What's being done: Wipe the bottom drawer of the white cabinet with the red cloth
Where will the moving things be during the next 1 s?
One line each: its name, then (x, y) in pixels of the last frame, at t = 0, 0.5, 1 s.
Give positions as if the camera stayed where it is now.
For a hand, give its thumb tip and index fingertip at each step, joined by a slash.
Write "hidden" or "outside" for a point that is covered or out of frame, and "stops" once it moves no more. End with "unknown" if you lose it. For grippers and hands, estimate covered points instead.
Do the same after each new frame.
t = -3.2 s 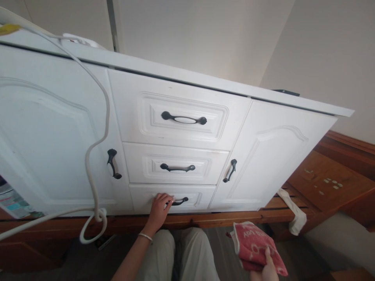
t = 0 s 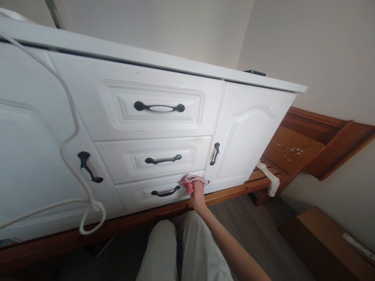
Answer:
right hand: (192, 189)/(189, 183) (192, 190)/(188, 186) (185, 188)/(186, 190)

